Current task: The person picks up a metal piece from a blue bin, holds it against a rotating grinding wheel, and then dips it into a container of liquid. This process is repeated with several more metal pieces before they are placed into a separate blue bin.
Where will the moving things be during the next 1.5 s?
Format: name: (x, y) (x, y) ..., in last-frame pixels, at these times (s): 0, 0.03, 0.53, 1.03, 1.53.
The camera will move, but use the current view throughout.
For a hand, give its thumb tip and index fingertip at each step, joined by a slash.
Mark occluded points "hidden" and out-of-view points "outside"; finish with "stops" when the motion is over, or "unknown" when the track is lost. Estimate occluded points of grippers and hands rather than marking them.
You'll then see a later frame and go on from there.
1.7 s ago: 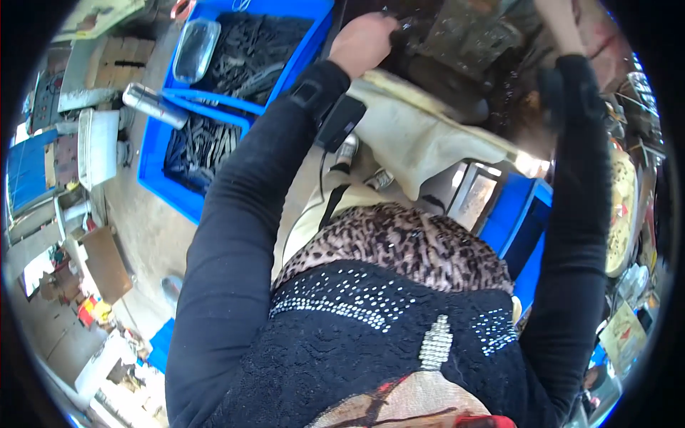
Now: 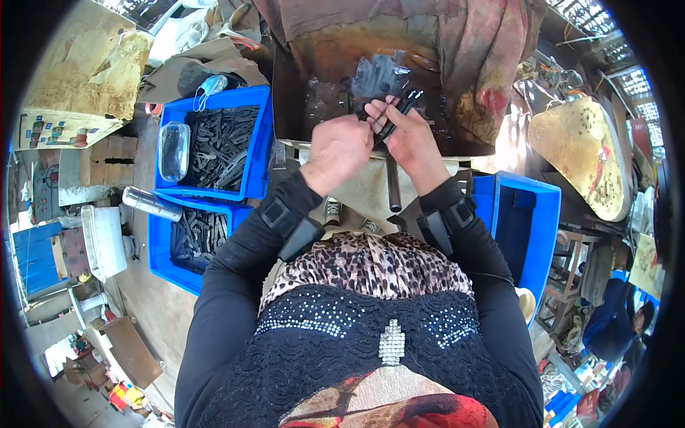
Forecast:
dark flat metal piece: hidden hidden (337, 104) (361, 96) (371, 100)
bunch of dark metal pieces: (394, 117) (394, 116) (420, 135) (410, 190) (394, 208)
rusty metal clamp with lever handle: (391, 163) (391, 163) (391, 163) (391, 163) (389, 146)
left hand: (367, 134)/(357, 137) (372, 138)/(363, 140) (321, 116)/(328, 99) (337, 101)/(347, 93) (340, 105)/(353, 99)
right hand: (393, 111)/(389, 101) (390, 110)/(386, 100) (418, 134)/(408, 121) (398, 200)/(394, 180) (380, 223)/(378, 197)

